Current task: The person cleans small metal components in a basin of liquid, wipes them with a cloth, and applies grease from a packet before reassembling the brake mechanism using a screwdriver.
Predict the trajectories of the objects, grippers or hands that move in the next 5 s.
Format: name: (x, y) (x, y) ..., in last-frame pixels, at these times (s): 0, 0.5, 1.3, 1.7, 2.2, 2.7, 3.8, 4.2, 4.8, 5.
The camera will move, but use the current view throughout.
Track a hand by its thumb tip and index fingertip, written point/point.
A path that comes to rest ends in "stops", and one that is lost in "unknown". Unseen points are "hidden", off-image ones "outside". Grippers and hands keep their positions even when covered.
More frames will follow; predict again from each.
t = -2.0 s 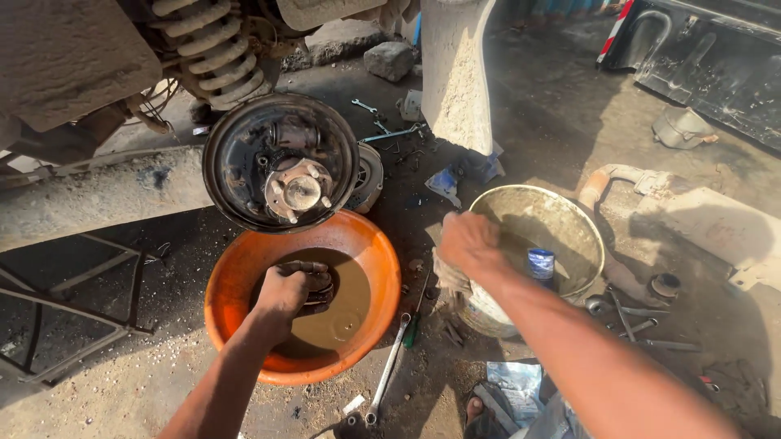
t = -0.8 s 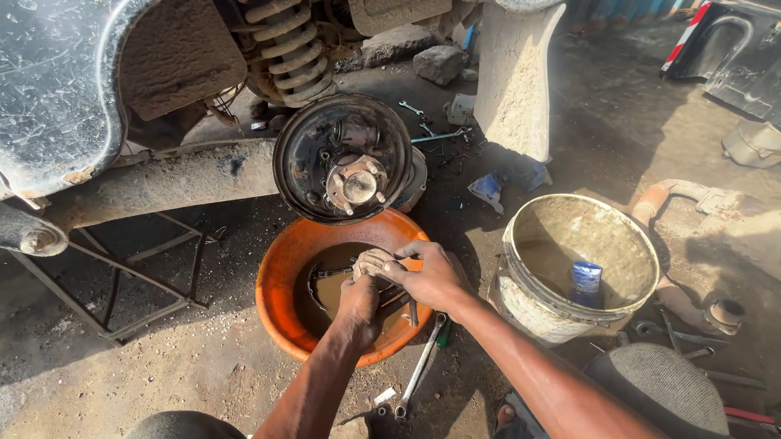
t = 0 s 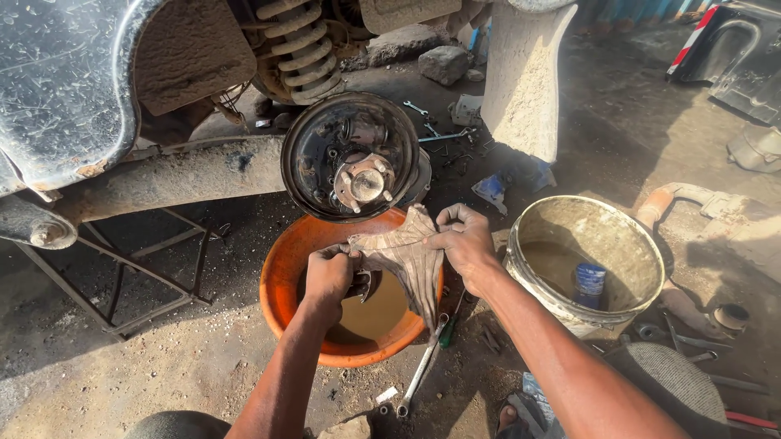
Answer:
dirty beige cloth: (406, 254) (403, 262) (419, 293) (401, 266) (418, 282) (414, 277) (426, 285) (438, 273) (440, 279) (434, 291)
small metal brake components: (361, 284) (365, 278) (399, 276) hidden hidden hidden hidden hidden hidden hidden
left hand: (356, 252)/(362, 259) (360, 256)/(368, 261) (391, 229)/(418, 242) (388, 214)/(384, 195) (375, 230)/(404, 224) (379, 232)/(381, 224) (391, 231)/(414, 244) (354, 234)/(399, 247) (378, 242)/(440, 250) (371, 246)/(434, 267)
right hand: (427, 244)/(438, 228) (413, 256)/(444, 242) (419, 254)/(404, 258) (403, 242)/(388, 245) (422, 255)/(408, 256) (416, 255)/(405, 258) (427, 248)/(437, 255) (434, 241)/(436, 261) (424, 257)/(433, 254) (433, 249)/(444, 247)

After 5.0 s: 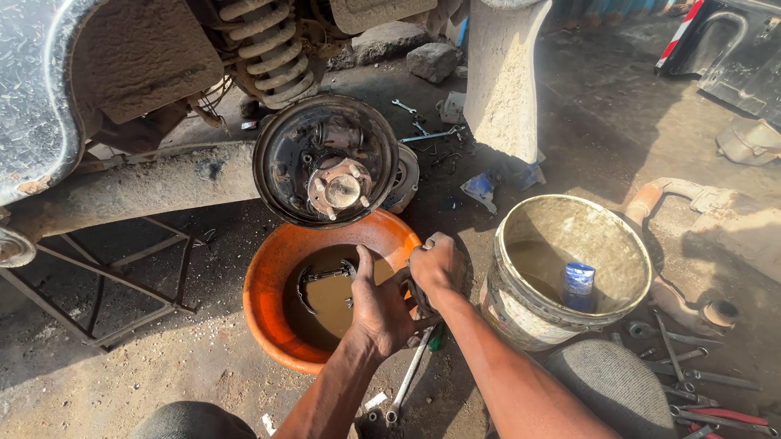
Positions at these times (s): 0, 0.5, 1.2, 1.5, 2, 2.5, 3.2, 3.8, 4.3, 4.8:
dirty beige cloth: (422, 293) (394, 272) (393, 267) (388, 280) (404, 297) (395, 290) (387, 286) (397, 286) (426, 273) (419, 336)
small metal brake components: hidden hidden hidden hidden hidden hidden hidden (384, 290) (407, 305) hidden
left hand: (353, 250)/(420, 269) (404, 271)/(418, 281) (357, 241)/(360, 249) (340, 254)/(358, 248) (391, 283)/(395, 278) (380, 279)/(385, 283) (365, 276)/(366, 281) (364, 271)/(388, 266) (410, 273)/(422, 278) (416, 308)/(402, 319)
right hand: (420, 250)/(432, 248) (388, 260)/(404, 253) (415, 261)/(409, 256) (405, 263)/(395, 265) (416, 282)/(407, 267) (416, 280)/(409, 275) (392, 278)/(391, 268) (409, 266)/(403, 265) (435, 264)/(427, 257) (568, 384)/(565, 378)

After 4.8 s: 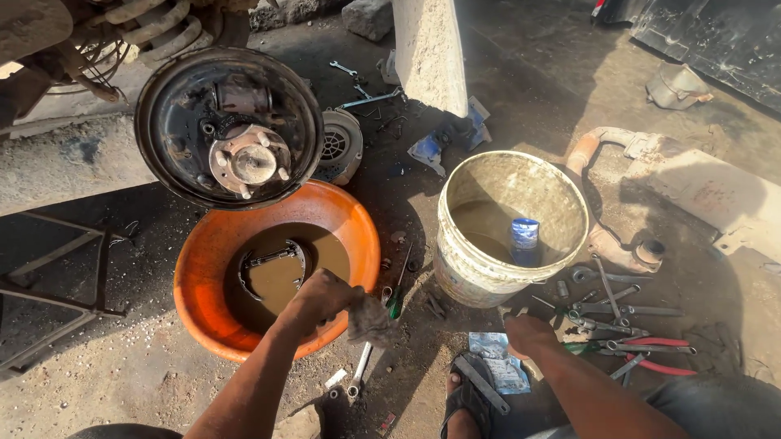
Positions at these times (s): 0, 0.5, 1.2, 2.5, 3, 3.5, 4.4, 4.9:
dirty beige cloth: (369, 321) (352, 370) stops
blue and white plastic packet: (498, 361) (450, 328) (345, 321) (284, 312) (288, 315) (291, 305) (308, 311) (312, 316)
green-handled screwdriver: (399, 290) (399, 290) (400, 292) (367, 281) (337, 279) (345, 253) (305, 269) (301, 267)
left hand: (360, 293)/(346, 307) (355, 282)/(351, 289) (332, 288)/(341, 287) (266, 271)/(257, 282) (272, 303)/(275, 282) (253, 265)/(258, 274) (291, 264)/(289, 275) (285, 280)/(277, 271)
right hand: (521, 345)/(519, 340) (455, 312)/(461, 307) (398, 293)/(410, 291) (370, 279)/(393, 290) (328, 280)/(366, 291) (313, 273)/(332, 268) (342, 284)/(327, 274) (319, 298)/(314, 289)

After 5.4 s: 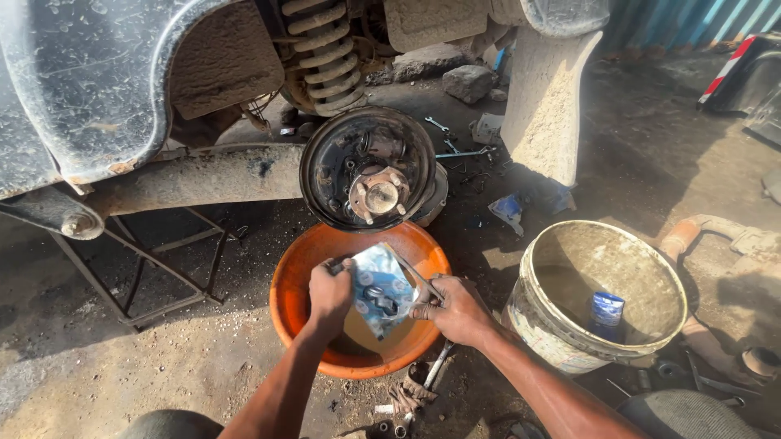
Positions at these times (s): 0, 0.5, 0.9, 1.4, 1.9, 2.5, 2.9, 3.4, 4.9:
small metal brake components: hidden (409, 298) (451, 296) hidden hidden (479, 362) hidden hidden hidden
blue and white plastic packet: (383, 290) (388, 281) (398, 272) (465, 285) (445, 295) (444, 432) (435, 433) stops
green-handled screwdriver: (428, 287) (446, 275) (470, 286) (450, 315) (490, 320) (490, 346) (462, 422) (459, 416) (492, 418)
left hand: (345, 258)/(348, 265) (377, 272)/(391, 288) (394, 283)/(399, 301) (450, 299)/(431, 300) (441, 313)/(422, 290) (428, 405)/(429, 383) (402, 408)/(384, 409) outside (422, 391)/(409, 399)
right hand: (414, 311)/(424, 309) (429, 301)/(430, 296) (456, 294)/(442, 294) (447, 286)/(433, 295) (486, 284)/(477, 299) (464, 334)/(473, 355) (447, 407)/(450, 416) (443, 408)/(457, 415) (476, 413)/(487, 422)

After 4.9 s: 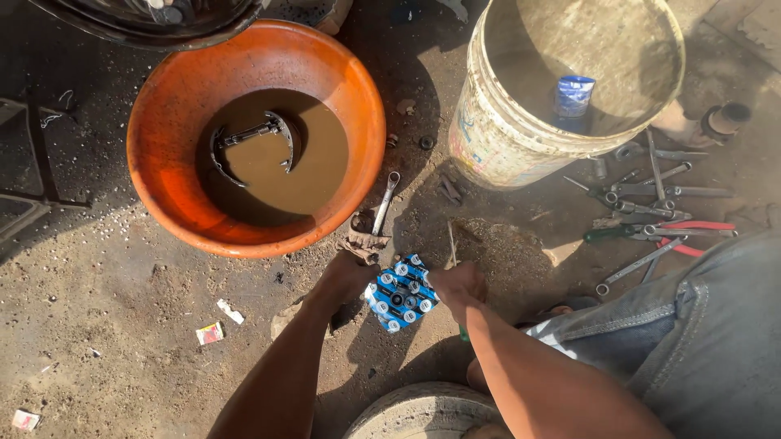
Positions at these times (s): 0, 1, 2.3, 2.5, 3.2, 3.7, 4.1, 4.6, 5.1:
green-handled screwdriver: (456, 278) (428, 144) outside outside outside outside outside outside outside
left hand: (375, 271)/(362, 282) (332, 126)/(352, 140) outside outside outside outside outside outside outside
right hand: (439, 278)/(451, 282) (385, 114)/(405, 132) outside outside outside outside outside outside outside

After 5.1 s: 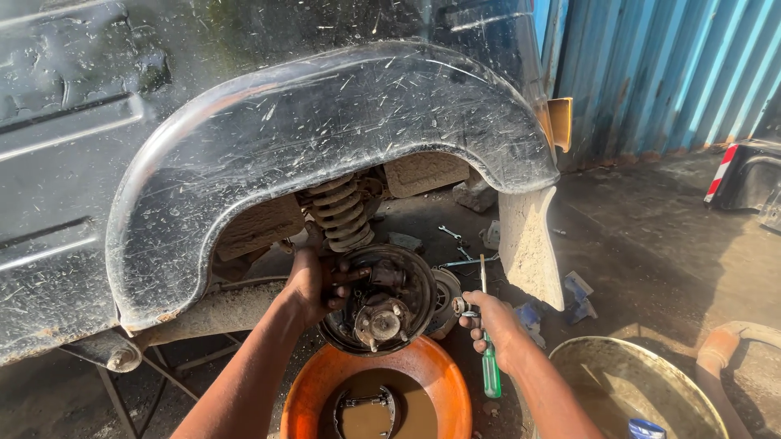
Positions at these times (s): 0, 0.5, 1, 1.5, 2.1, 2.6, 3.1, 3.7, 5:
small metal brake components: (463, 307) (464, 308) (466, 310) (451, 307) (417, 278) (409, 279) (421, 273) (413, 270) hidden
green-handled screwdriver: (487, 327) (490, 324) (490, 327) (477, 321) (429, 302) (425, 296) (449, 284) (442, 287) (467, 252)
left hand: (310, 231)/(340, 267) (401, 261)/(365, 294) (359, 325)/(324, 343) outside/(335, 427) (387, 252)/(375, 278) (400, 262)/(391, 278) (396, 260)/(382, 275) (401, 261)/(379, 276) (398, 264)/(377, 263)
right hand: (469, 295)/(461, 308) (469, 298)/(465, 312) (468, 300)/(465, 314) (454, 296)/(450, 311) (415, 272)/(413, 289) (407, 279)/(408, 288) (422, 275)/(420, 270) (424, 268)/(423, 281) (452, 263)/(460, 264)

